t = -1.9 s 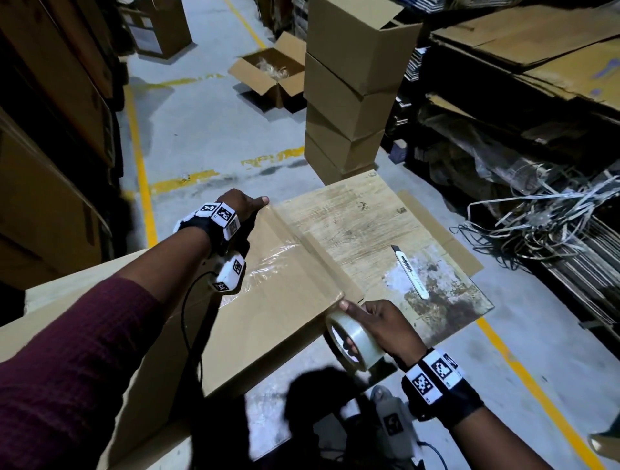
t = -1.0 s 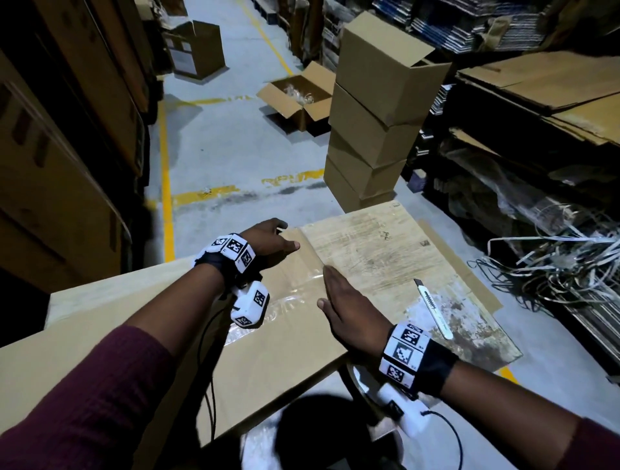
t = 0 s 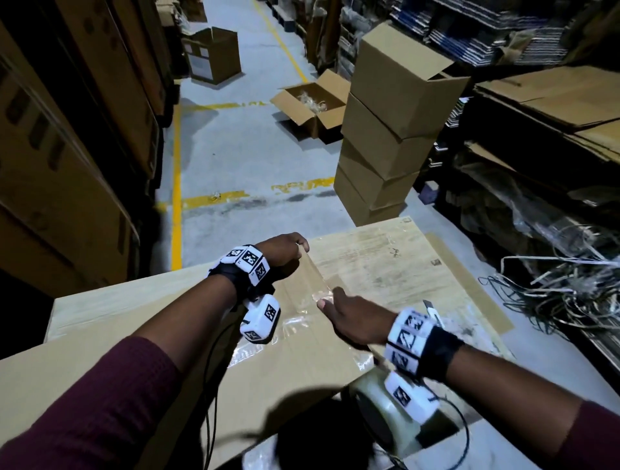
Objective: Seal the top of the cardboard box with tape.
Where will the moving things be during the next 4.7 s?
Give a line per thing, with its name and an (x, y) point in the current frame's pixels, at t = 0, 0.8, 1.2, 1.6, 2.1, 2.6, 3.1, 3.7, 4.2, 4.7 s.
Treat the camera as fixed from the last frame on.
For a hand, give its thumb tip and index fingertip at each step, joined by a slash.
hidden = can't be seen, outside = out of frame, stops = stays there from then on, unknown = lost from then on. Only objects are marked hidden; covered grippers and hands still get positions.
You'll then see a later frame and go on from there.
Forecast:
brown cardboard box: (165, 378) (142, 384) (164, 378) stops
roll of clear tape: (383, 415) (383, 415) (392, 403) (387, 400) (413, 436) (415, 443) (432, 459) outside (505, 409) (528, 392)
white utility knife: (433, 315) (433, 315) (433, 315) (438, 329) (429, 340) (408, 358) (409, 352) (389, 351) (452, 327) (460, 330)
left hand: (294, 253)/(304, 252) (338, 307)/(333, 307) (383, 377)/(354, 388) (366, 360)/(347, 367) (385, 384)/(385, 380) (385, 385)/(377, 381) (393, 392)/(395, 394) (406, 400)/(406, 403) (471, 371)/(475, 362) (501, 368)/(490, 349)
right hand: (320, 300)/(334, 306) (328, 318)/(332, 293) (412, 343)/(425, 322) (447, 356)/(456, 354) (455, 349)/(443, 342) (428, 365)/(415, 362) (440, 355)/(434, 347) (417, 350)/(409, 348) (480, 344)/(479, 337) (480, 347)/(479, 344)

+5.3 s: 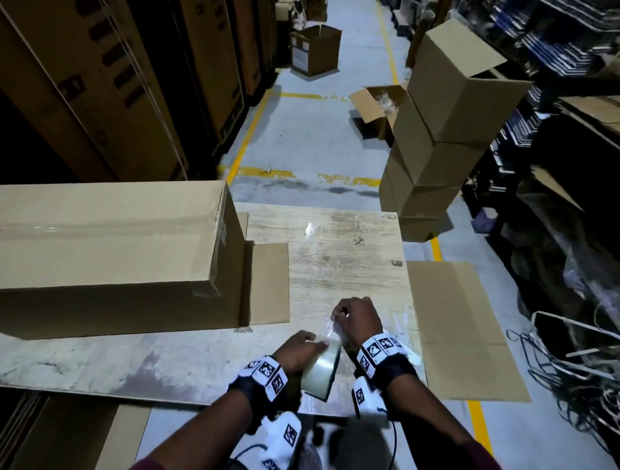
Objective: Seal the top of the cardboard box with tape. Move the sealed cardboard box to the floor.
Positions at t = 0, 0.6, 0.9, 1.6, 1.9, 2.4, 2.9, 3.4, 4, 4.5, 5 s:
brown cardboard box: (111, 257) (111, 257) (111, 257) (97, 257) (98, 255) (94, 256) (94, 256) (98, 259) (109, 260) (141, 206) (158, 188)
roll of clear tape: (321, 368) (320, 366) (320, 338) stops
left hand: (328, 341)/(321, 346) (326, 334)/(320, 336) (278, 297)/(285, 297) (187, 260)/(195, 255) (197, 262)/(199, 255) (197, 261)/(199, 253) (200, 264)/(201, 254) (212, 294)/(200, 255) (199, 287)/(187, 259) (192, 214)/(187, 169) (177, 253)/(172, 190)
right hand: (339, 319)/(333, 325) (325, 329)/(339, 328) (302, 289)/(305, 288) (207, 302)/(215, 293) (206, 304)/(214, 295) (216, 265)/(212, 260) (211, 285)/(212, 278) (224, 295)/(219, 284) (199, 199)/(211, 178) (224, 192)/(230, 205) (231, 250)/(236, 256)

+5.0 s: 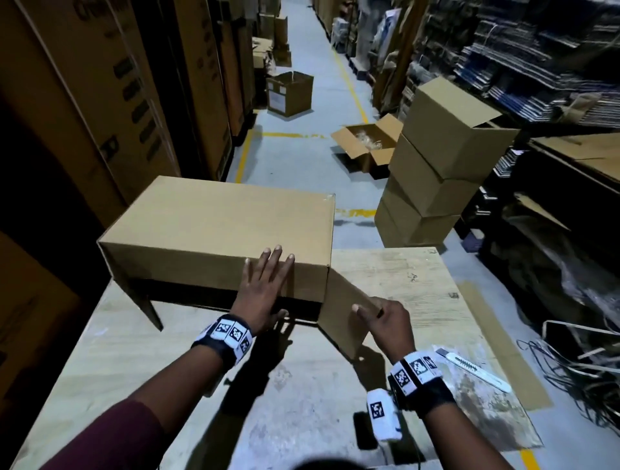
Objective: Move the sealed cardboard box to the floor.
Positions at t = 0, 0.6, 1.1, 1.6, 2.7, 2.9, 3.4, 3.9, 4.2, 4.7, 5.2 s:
brown cardboard box: (228, 247) (281, 281) (267, 288) (259, 317) (245, 307) (249, 304) (261, 295) (264, 298) (265, 296) (316, 252) (297, 258)
left hand: (286, 315)/(288, 254) (308, 215)/(324, 208) (317, 190)/(306, 192) (289, 265)/(282, 228) (210, 373)/(232, 350) (223, 290)/(225, 283) (287, 318)/(283, 289) (318, 322)/(301, 293) (360, 353)/(339, 310) (304, 304)/(306, 282) (279, 341)/(279, 297)
right hand: (356, 308)/(359, 313) (432, 296)/(459, 317) (405, 287)/(396, 271) (312, 312)/(333, 290) (320, 372)/(300, 343) (297, 303)/(314, 294) (341, 289)/(344, 270) (388, 208)/(369, 220) (353, 266)/(353, 254) (369, 283)/(376, 268) (329, 340)/(335, 290)

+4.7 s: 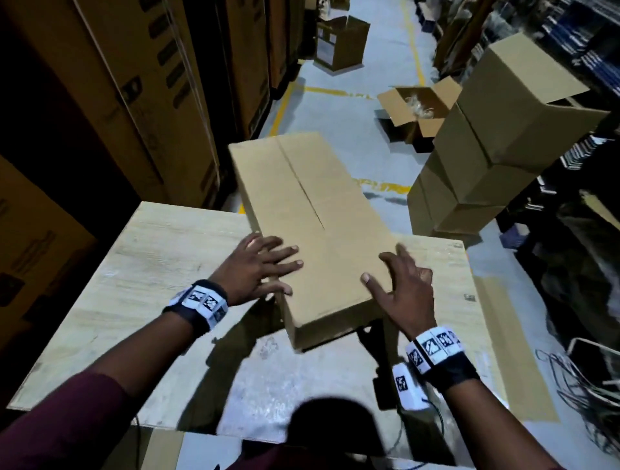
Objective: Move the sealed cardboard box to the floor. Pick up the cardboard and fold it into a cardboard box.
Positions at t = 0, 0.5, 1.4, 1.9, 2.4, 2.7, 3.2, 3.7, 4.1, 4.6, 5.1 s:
brown cardboard box: (315, 233) (308, 236) (505, 221) (615, 198) outside outside (575, 41) (567, 56) (566, 56) (565, 40) (565, 40)
left hand: (290, 287)/(299, 263) (258, 320)/(264, 276) outside outside outside outside outside outside outside outside outside/(613, 225)
right hand: (367, 276)/(379, 260) (311, 327)/(326, 277) outside outside outside outside outside outside outside outside outside

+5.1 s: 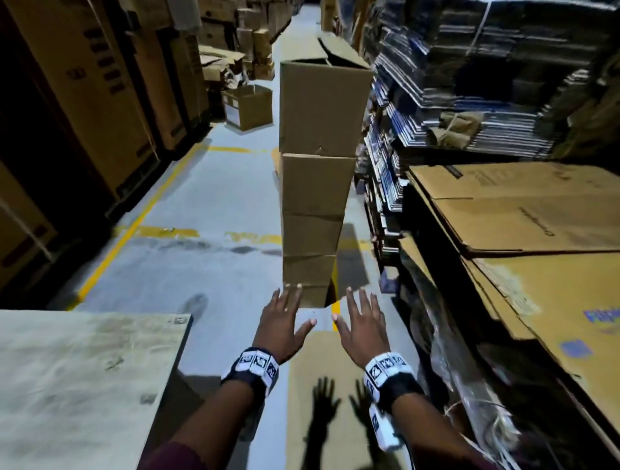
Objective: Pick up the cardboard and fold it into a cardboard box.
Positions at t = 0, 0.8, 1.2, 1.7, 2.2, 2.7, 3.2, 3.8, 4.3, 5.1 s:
foldable brown cardboard box: (339, 407) (339, 407) (340, 426) (328, 393) (328, 280) (100, 268) hidden outside outside outside
left hand: (314, 319)/(299, 288) (303, 413)/(297, 387) (306, 403)/(289, 391) (314, 386)/(319, 376) (301, 315)/(324, 281) (78, 245)/(132, 212) outside outside outside outside
right hand: (338, 315)/(348, 289) (317, 396)/(324, 378) (314, 387)/(319, 370) (327, 368)/(311, 347) (343, 289)/(325, 273) (198, 237)/(182, 215) outside outside outside outside

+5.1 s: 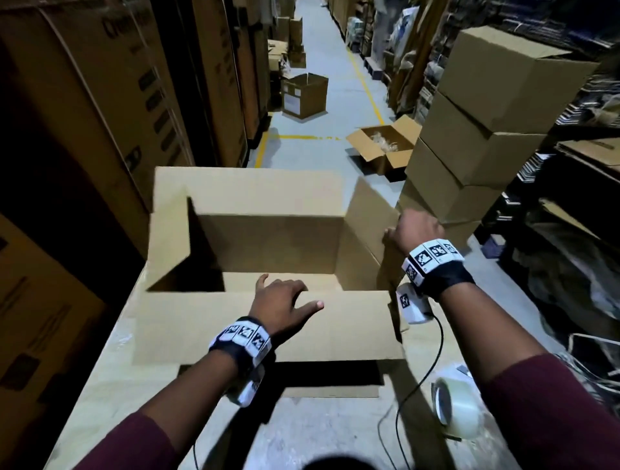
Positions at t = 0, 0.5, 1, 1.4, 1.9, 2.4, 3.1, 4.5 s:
foldable brown cardboard box: (271, 276) (263, 294) (268, 291) (267, 291) (255, 293) (258, 303) (274, 296) (270, 301)
left hand: (323, 299)/(307, 294) (308, 329)/(300, 333) (226, 309)/(196, 268) (247, 312)/(237, 305) (260, 384)/(280, 331) (265, 289)/(257, 277) (300, 314)/(299, 280) (349, 287)/(324, 238)
right hand: (391, 232)/(405, 232) (327, 283)/(344, 258) (328, 281)/(338, 257) (332, 279)/(335, 257) (297, 301)/(312, 277) (298, 297)/(324, 293) (330, 293)/(328, 270) (369, 311)/(377, 279)

